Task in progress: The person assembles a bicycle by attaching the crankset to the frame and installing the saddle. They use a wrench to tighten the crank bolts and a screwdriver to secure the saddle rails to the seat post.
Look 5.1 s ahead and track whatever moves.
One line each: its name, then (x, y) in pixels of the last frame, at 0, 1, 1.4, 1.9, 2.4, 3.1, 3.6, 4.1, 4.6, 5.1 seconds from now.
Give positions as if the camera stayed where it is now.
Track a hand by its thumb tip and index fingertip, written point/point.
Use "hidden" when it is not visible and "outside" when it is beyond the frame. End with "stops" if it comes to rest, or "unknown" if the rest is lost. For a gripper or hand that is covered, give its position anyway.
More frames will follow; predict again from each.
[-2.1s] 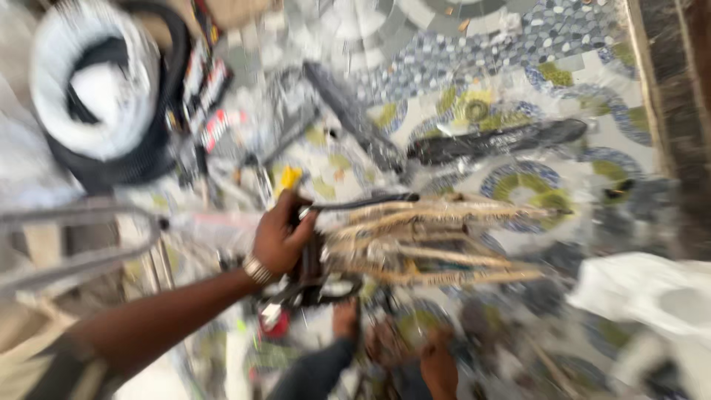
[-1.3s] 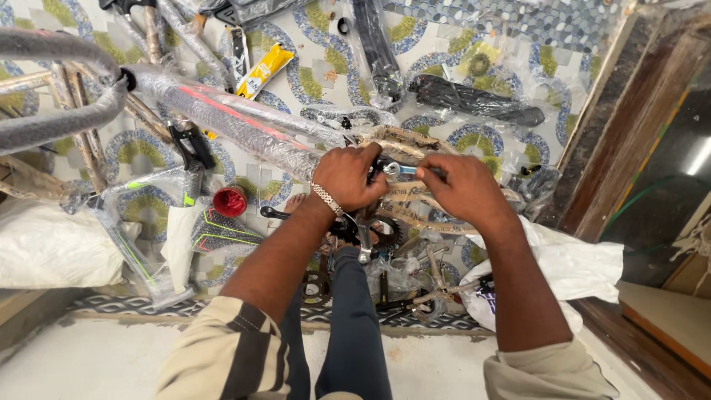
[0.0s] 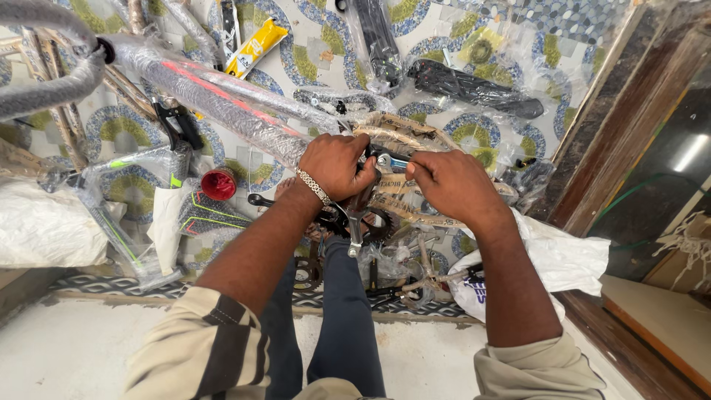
bubble-wrapped bicycle frame with red stripe: (267, 130) (264, 140) (260, 146) (258, 143) (257, 138) (258, 137) (257, 139) (256, 142) (252, 140) (259, 136)
socket wrench with blue handle: (400, 164) (382, 187) (376, 187) (370, 185) (372, 171) (380, 170) (380, 172) (376, 176) (370, 178) (364, 176)
left hand: (371, 162)/(357, 152) (367, 173)/(355, 163) (357, 175)/(351, 164) (353, 174)/(346, 166) (355, 161)/(344, 158) (361, 166)/(354, 157) (360, 167)/(351, 160) (358, 170)/(346, 162) (357, 165)/(344, 160) (354, 164)/(342, 158)
right hand: (409, 167)/(413, 172) (385, 184)/(382, 209) (380, 184)/(383, 211) (373, 188)/(368, 216) (376, 174)/(390, 193) (381, 172)/(398, 188) (382, 175)/(396, 182) (374, 174)/(384, 187) (373, 174)/(376, 189) (368, 174)/(368, 189)

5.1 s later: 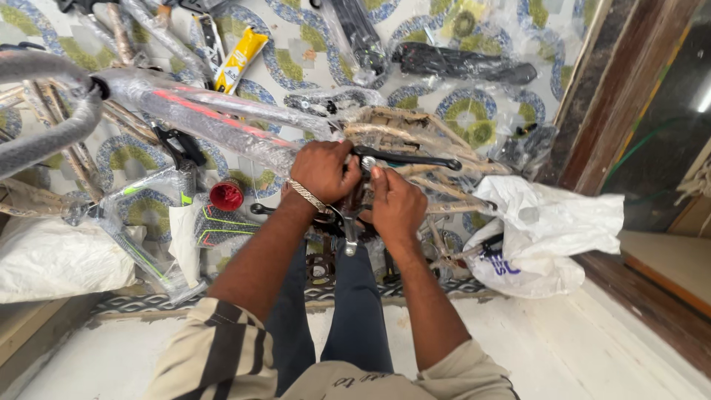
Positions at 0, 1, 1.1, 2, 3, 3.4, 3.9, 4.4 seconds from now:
bubble-wrapped bicycle frame with red stripe: (261, 142) (272, 149) (276, 148) (265, 142) (274, 141) (267, 141) (263, 148) (261, 141)
socket wrench with blue handle: (371, 170) (368, 180) (402, 208) (418, 216) hidden hidden hidden hidden
left hand: (360, 159)/(348, 154) (350, 148)/(339, 144) (346, 149)/(334, 148) (349, 149)/(344, 141) (395, 171)/(381, 163) (384, 192)/(375, 141) (366, 186)/(352, 138) (357, 187)/(330, 168)
right hand: (376, 167)/(377, 182) (372, 185)/(368, 198) (399, 208)/(390, 208) (415, 221)/(412, 214) (442, 152)/(451, 150) (433, 159)/(440, 157) (426, 162)/(430, 163) (419, 168)/(423, 168)

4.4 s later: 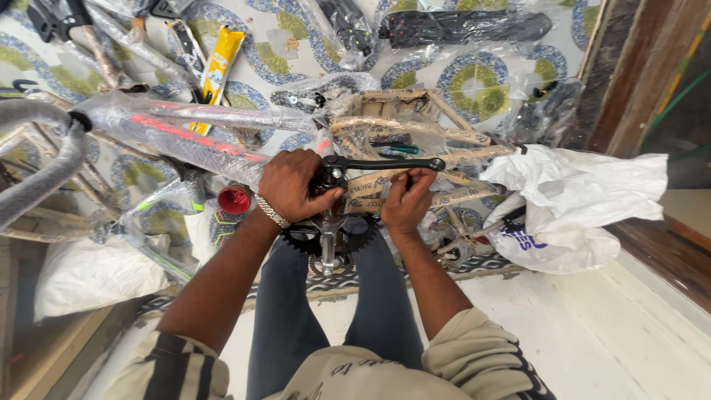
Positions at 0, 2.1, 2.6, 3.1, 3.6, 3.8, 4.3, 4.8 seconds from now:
bubble-wrapped bicycle frame with red stripe: (233, 158) (278, 153) (257, 164) (294, 163) (368, 161) (372, 155) (207, 242) (320, 168)
right hand: (406, 163)/(410, 163) (431, 152)/(436, 149) (374, 199)/(394, 178) (435, 173)/(447, 170) (550, 136)/(544, 160) (565, 139)/(559, 169) (473, 208)/(494, 206) (327, 151)/(336, 127)

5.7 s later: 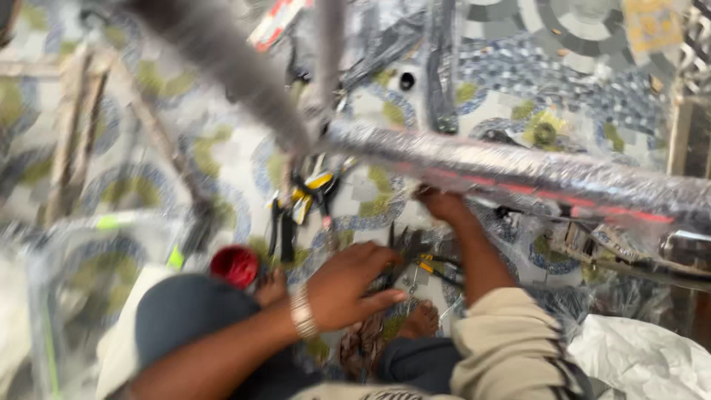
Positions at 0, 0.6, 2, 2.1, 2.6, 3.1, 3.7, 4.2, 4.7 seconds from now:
black plastic mudguard: hidden hidden (559, 161) (560, 165) (505, 153) (412, 203) (389, 227) (417, 223) (425, 223)
clear plastic mudguard bag: hidden hidden (557, 165) (558, 169) (507, 155) (414, 206) (401, 226) (429, 224) (434, 219)
left hand: (400, 298)/(396, 260) (374, 375)/(386, 337) (522, 147)/(525, 100) (515, 153)/(521, 121) (454, 142)/(458, 131) (374, 222)/(382, 211) (375, 254)/(398, 257) (381, 246)/(404, 237) (382, 250)/(382, 242)
right hand: (397, 191)/(409, 179) (416, 312)/(428, 281) (336, 218)/(333, 200) (325, 204)/(322, 186) (376, 238)/(370, 222) (373, 305)/(373, 271) (399, 256)/(421, 232) (456, 243)/(456, 237) (459, 258)/(470, 243)

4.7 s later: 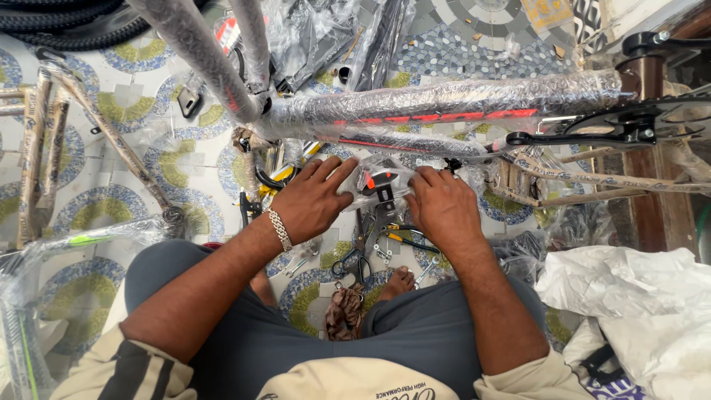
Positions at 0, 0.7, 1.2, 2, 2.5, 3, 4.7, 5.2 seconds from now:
black plastic mudguard: (380, 183) (359, 188) (339, 186) (363, 181) (404, 185) (423, 192) (545, 260) (417, 217)
clear plastic mudguard bag: (387, 178) (374, 185) (355, 183) (360, 202) (344, 217) (364, 221) (374, 256) (374, 256)
left hand: (340, 204)/(339, 199) (343, 176)/(309, 179) (318, 173)/(314, 159) (351, 199)/(359, 160) (351, 216)/(355, 172) (374, 240)/(375, 167) (458, 315)/(477, 245) (348, 197)/(359, 191)
right hand: (409, 199)/(416, 185) (378, 196)/(394, 207) (364, 200)/(375, 211) (350, 214)/(379, 175) (437, 182)/(448, 156) (489, 182)/(482, 162) outside outside/(677, 265)

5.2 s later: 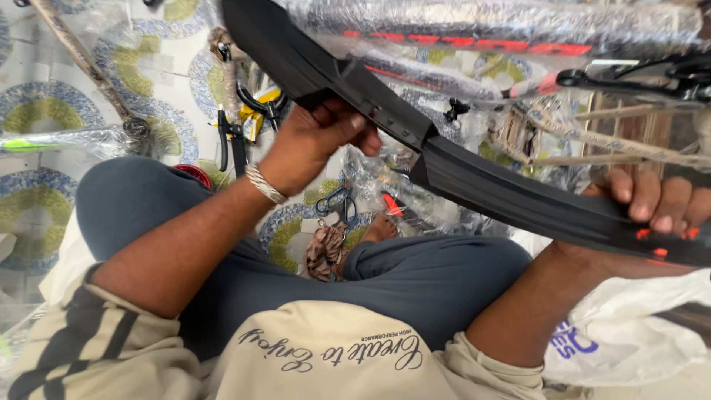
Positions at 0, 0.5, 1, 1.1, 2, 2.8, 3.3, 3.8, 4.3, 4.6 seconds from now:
black plastic mudguard: (428, 156) (319, 103) (411, 150) (418, 145) (359, 126) (360, 106) (350, 90) (334, 107) (306, 94) (297, 84)
left hand: (356, 122)/(369, 117) (300, 108)/(304, 90) (377, 161)/(379, 184) (375, 157)/(381, 181) (345, 128)/(358, 138) (348, 127)/(351, 93) (350, 135)/(355, 110) (346, 143)/(336, 113) (319, 119)/(309, 103) (301, 134)/(290, 93)
right hand: outside/(677, 231) (592, 174)/(611, 147) (366, 204)/(373, 195) (366, 204)/(372, 163) (352, 190)/(382, 121) (354, 212)/(337, 183) (357, 202)/(347, 189) (361, 191)/(371, 161) (432, 160)/(445, 140) (586, 271)/(576, 260)

